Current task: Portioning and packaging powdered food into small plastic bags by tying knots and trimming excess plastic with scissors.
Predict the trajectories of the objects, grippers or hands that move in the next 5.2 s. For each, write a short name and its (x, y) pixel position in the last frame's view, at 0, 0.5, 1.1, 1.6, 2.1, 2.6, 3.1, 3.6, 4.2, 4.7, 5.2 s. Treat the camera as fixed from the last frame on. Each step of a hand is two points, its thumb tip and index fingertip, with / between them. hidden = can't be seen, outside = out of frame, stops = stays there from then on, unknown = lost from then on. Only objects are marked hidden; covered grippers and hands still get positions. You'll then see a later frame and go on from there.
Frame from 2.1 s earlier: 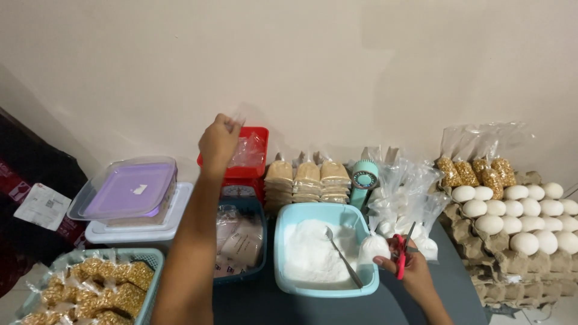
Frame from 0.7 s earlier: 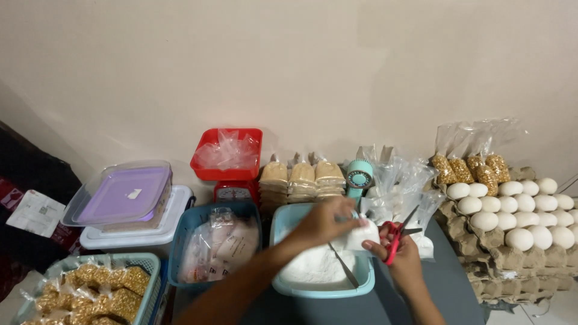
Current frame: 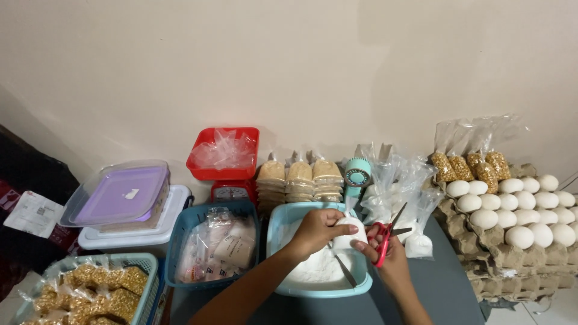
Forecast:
red-handled scissors: (387, 237) (403, 253) (395, 259) (390, 260) (386, 261) (386, 262) (400, 259) (430, 259) (425, 258) (420, 243) (416, 244)
small knotted bag of white powder: (348, 234) (331, 197) (298, 130) (310, 146) (320, 153) stops
small knotted bag of white powder: hidden (385, 237) (385, 237) (385, 237) (385, 237) (385, 237) (385, 237) (390, 245) (395, 244) (389, 258) (387, 260)
left hand: (358, 231)/(352, 227) (335, 188)/(322, 195) (300, 127)/(294, 118) (309, 139)/(305, 137) (315, 142)/(321, 143) (312, 143)/(320, 144) (323, 128)/(324, 123) (393, 232)/(394, 236) (397, 229)/(407, 232) (395, 232)/(413, 230) (397, 231)/(406, 229)
right hand: (355, 244)/(369, 240) (382, 249)/(389, 246) (376, 256)/(381, 253) (371, 258)/(377, 248) (368, 257)/(372, 253) (367, 258)/(372, 256) (384, 256)/(387, 248) (416, 248)/(415, 249) (411, 249)/(416, 243) (399, 241)/(403, 243) (393, 241)/(393, 241)

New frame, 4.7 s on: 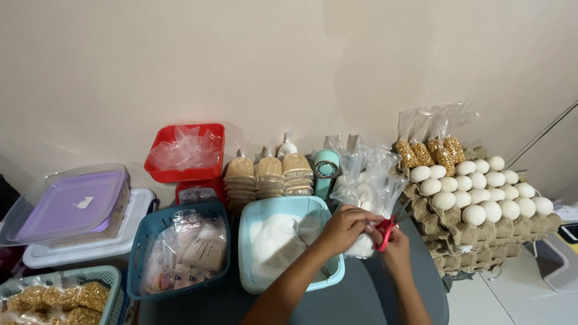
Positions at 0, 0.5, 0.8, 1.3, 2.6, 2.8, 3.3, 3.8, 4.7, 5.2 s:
red-handled scissors: (387, 229) (384, 231) (380, 232) (379, 236) (378, 237) (385, 238) (402, 227) (402, 224) (396, 219) (396, 220)
left hand: (364, 221)/(380, 218) (366, 221)/(374, 218) (362, 220)/(372, 216) (360, 223)/(372, 219) (364, 221)/(373, 204) (366, 222)/(372, 204) (363, 223)/(373, 205) stops
right hand: (368, 229)/(372, 230) (363, 230)/(363, 230) (361, 231)/(364, 230) (359, 234)/(363, 234) (360, 236)/(364, 226) (370, 234)/(370, 224) (393, 242)/(405, 244) (397, 240)/(411, 240) (400, 234)/(402, 233) (398, 237)/(405, 236)

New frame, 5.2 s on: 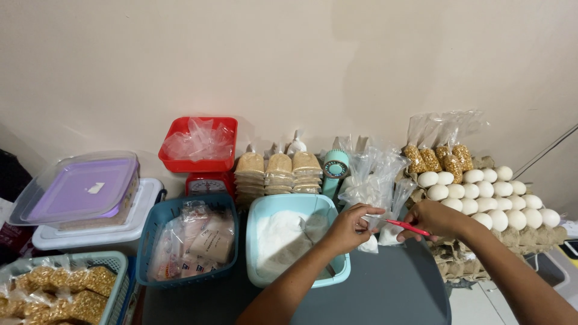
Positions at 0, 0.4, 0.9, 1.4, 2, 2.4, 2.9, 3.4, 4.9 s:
red-handled scissors: (402, 225) (398, 225) (404, 239) (382, 242) (379, 243) (379, 242) (378, 243) (380, 244) (409, 245)
small knotted bag of white powder: (368, 242) (368, 243) (368, 240) (360, 246) (359, 246) (358, 245) (356, 246) (356, 246) (375, 239)
clear plastic offcut: hidden hidden (375, 217) (361, 187) (190, 109) (206, 138) (206, 132) hidden hidden
left hand: (366, 232)/(382, 212) (368, 234)/(384, 212) (376, 228)/(379, 204) (364, 201)/(356, 202) (185, 116)/(185, 117) (205, 139)/(204, 144) (207, 124)/(201, 126) (244, 130)/(248, 121) (388, 239)/(380, 215)
right hand: (403, 242)/(410, 241) (400, 242)/(404, 241) (384, 245)/(384, 232) (363, 247)/(369, 235) (361, 248)/(369, 245) (361, 247)/(367, 240) (360, 247)/(367, 235) (360, 248)/(367, 240) (386, 239)/(390, 232)

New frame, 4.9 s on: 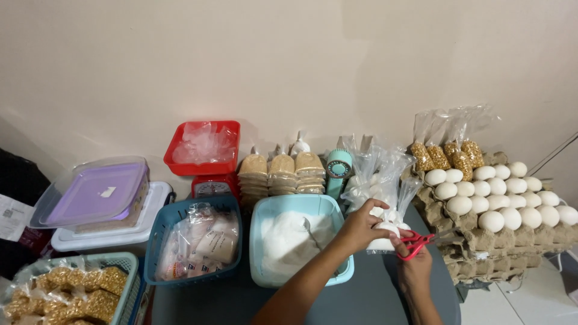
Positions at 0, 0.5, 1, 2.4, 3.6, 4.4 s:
red-handled scissors: (418, 243) (414, 240) (416, 241) (378, 256) stops
small knotted bag of white powder: (383, 237) (383, 236) (384, 235) (312, 129) (284, 151) (284, 151)
left hand: (394, 236)/(387, 212) (396, 231)/(379, 200) (393, 227)/(381, 213) (314, 127)/(319, 119) (276, 142)/(288, 145) (281, 140)/(279, 140)
right hand: (394, 236)/(398, 229) (390, 241)/(393, 231) (392, 240)/(396, 233) (361, 256)/(362, 247) stops

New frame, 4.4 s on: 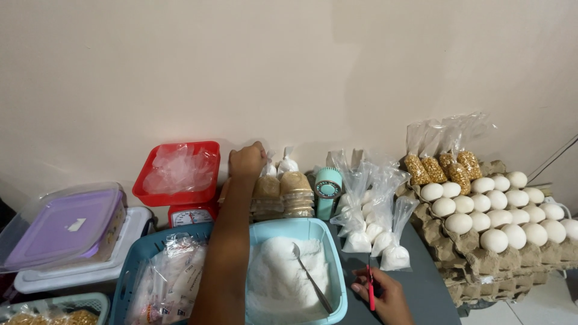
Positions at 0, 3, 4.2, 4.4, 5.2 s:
red-handled scissors: (371, 286) hidden hidden (392, 276) (406, 262)
left hand: (265, 158)/(262, 158) (266, 155)/(267, 161) (266, 156)/(263, 156) (260, 153)/(263, 149) (335, 229)/(326, 231)

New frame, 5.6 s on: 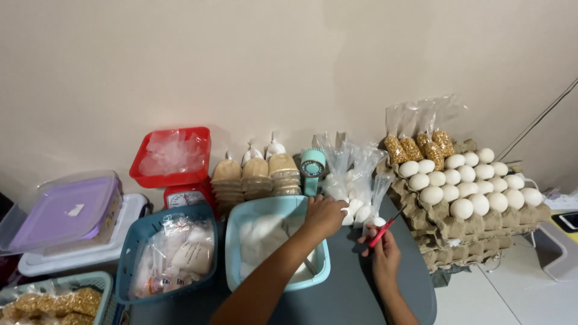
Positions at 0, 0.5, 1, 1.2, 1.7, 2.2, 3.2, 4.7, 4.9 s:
red-handled scissors: (383, 230) (383, 230) (369, 215) (360, 215) (348, 210) (347, 209) (373, 227) (363, 209) (365, 210)
small knotted bag of white powder: (346, 216) (345, 217) (342, 233) (335, 240) (329, 239) (326, 235) (325, 242) stops
left hand: (346, 210)/(348, 206) (340, 203)/(351, 202) (343, 206)/(356, 196) (338, 208)/(345, 199) (332, 201)/(336, 192) (329, 198)/(334, 189) (332, 222)/(337, 195) (338, 229)/(345, 194) (339, 229)/(346, 195)
right hand: (374, 231)/(368, 226) (366, 232)/(378, 222) (344, 213)/(353, 210) (336, 217)/(341, 213) (322, 213)/(328, 214) (325, 211)/(330, 212) (371, 242)/(375, 239) (369, 223)/(371, 224) (369, 224)/(373, 225)

